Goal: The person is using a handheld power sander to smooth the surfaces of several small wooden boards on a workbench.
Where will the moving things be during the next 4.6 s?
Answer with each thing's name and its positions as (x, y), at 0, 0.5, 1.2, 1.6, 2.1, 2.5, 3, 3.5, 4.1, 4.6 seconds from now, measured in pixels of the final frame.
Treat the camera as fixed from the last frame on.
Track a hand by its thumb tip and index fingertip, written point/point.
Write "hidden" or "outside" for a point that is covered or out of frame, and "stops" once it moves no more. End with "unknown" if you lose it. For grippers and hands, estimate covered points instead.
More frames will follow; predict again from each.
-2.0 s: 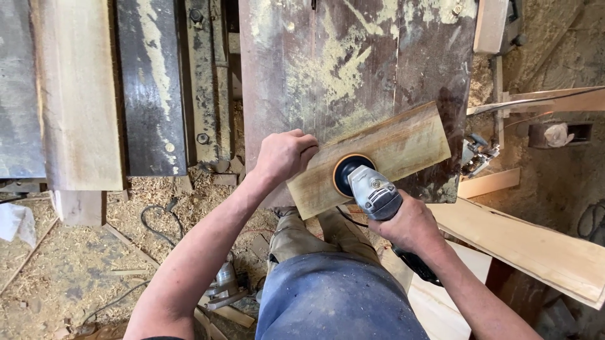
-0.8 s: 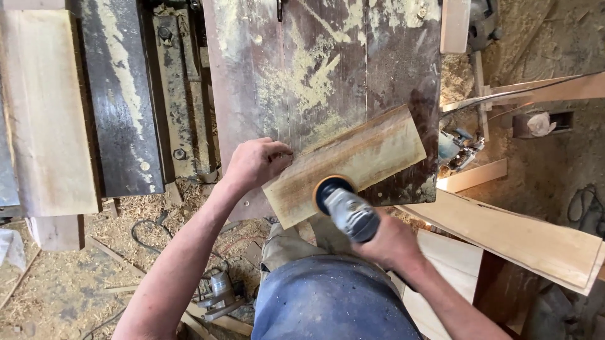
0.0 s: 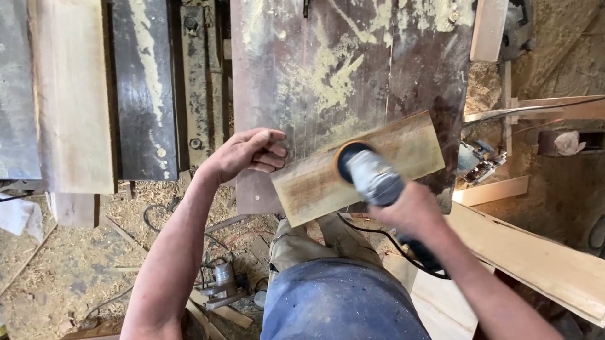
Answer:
angle grinder with orange sanding disc: (381, 185) (349, 197) (396, 183) (311, 215) (520, 225) (519, 262) (307, 210) (409, 164) (364, 180) (555, 286)
short wooden board: (357, 168) (358, 168) (357, 170) (359, 162) (362, 172) (337, 178) (324, 183) (318, 193) (321, 190) (390, 171)
left hand: (267, 129)/(283, 132) (258, 131)/(275, 131) (260, 133)/(277, 134) (250, 129)/(274, 132) (288, 208)/(307, 195) (278, 215)/(256, 232) (277, 232)/(282, 226) (288, 242)/(293, 259) (283, 244)/(287, 252) (339, 139)/(337, 136)
right hand: (364, 217)/(384, 202) (346, 223)/(361, 203) (376, 216)/(395, 201) (316, 241)/(326, 225) (491, 236)/(498, 233) (488, 271)/(501, 258) (313, 237)/(329, 211) (388, 190)/(402, 178) (354, 209)/(366, 202) (557, 284)/(535, 274)

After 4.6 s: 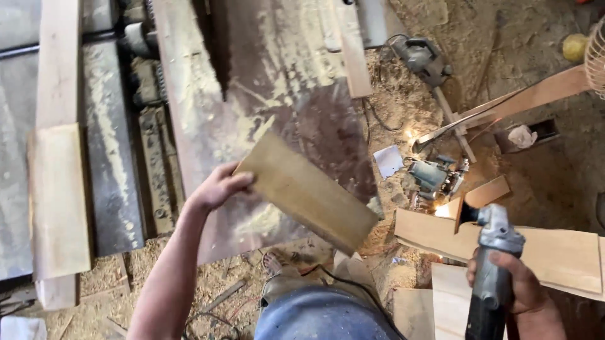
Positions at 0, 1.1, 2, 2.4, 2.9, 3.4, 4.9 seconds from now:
angle grinder with orange sanding disc: (493, 260) (436, 299) (429, 206) (429, 162) (432, 178) (439, 269) (429, 198)
short wooden board: (307, 194) (381, 180) (387, 172) (387, 169) (386, 170) (382, 176) (384, 171)
left hand: (254, 178)/(258, 177) (392, 156)/(376, 128) (389, 159)/(377, 129) (389, 160)/(379, 130) (388, 159)/(379, 129) (388, 157)/(375, 129) (383, 158)/(376, 131)
right hand: (492, 257)/(476, 255) (434, 289)/(419, 295) (424, 199)/(412, 207) (424, 151)/(408, 156) (429, 172)/(414, 177) (435, 261)/(423, 267) (424, 189)/(411, 196)

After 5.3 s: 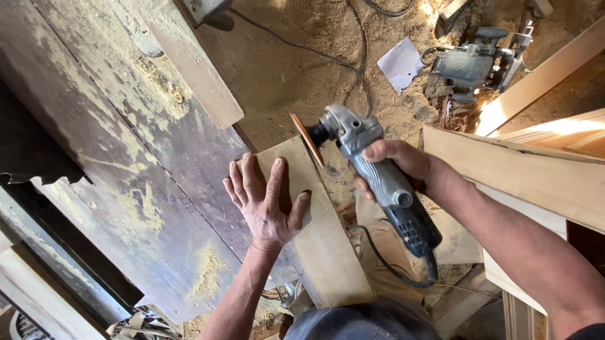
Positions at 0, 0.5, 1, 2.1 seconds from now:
angle grinder with orange sanding disc: (376, 172) (425, 309) (420, 319) (442, 324)
left hand: (309, 194)/(282, 160) (305, 194)/(277, 163) (286, 190)/(268, 162) (293, 194)/(260, 157)
right hand: (367, 158)/(351, 172) (423, 308)/(407, 309) (408, 320)/(401, 313) (434, 335)/(429, 337)

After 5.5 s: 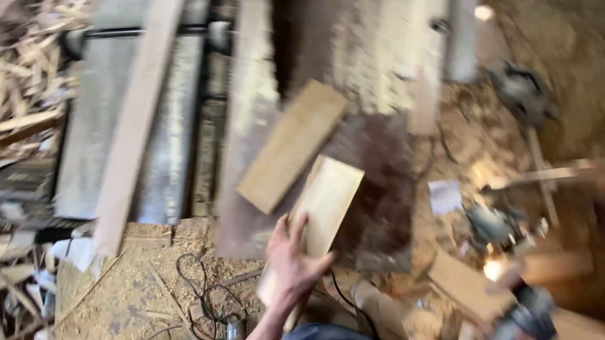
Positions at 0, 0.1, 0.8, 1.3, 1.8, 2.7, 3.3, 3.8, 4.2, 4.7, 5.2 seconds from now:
angle grinder with orange sanding disc: hidden hidden outside outside outside (460, 239) (462, 273) outside outside (465, 212) (475, 266)
short pale wooden board: (314, 227) (358, 229) (422, 224) (425, 245) (432, 238) (443, 212) (437, 219) (430, 238) (427, 234) (433, 200) (431, 219)
left hand: (328, 254)/(302, 215) (366, 242)/(335, 209) (401, 249)/(380, 222) (418, 187)/(403, 163) (424, 191)/(410, 173) (411, 191)/(403, 172) (411, 191)/(402, 172) (412, 191)/(404, 175) (401, 186)/(402, 174) (395, 185)/(399, 171) (395, 185)/(397, 172)

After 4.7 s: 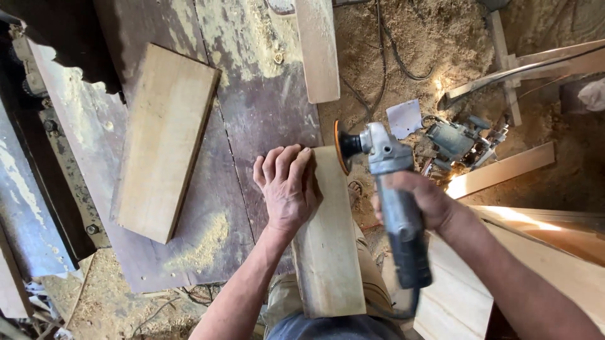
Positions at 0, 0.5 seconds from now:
angle grinder with orange sanding disc: (394, 194) (414, 241)
right hand: (379, 181)/(370, 190) (409, 226)/(388, 240)

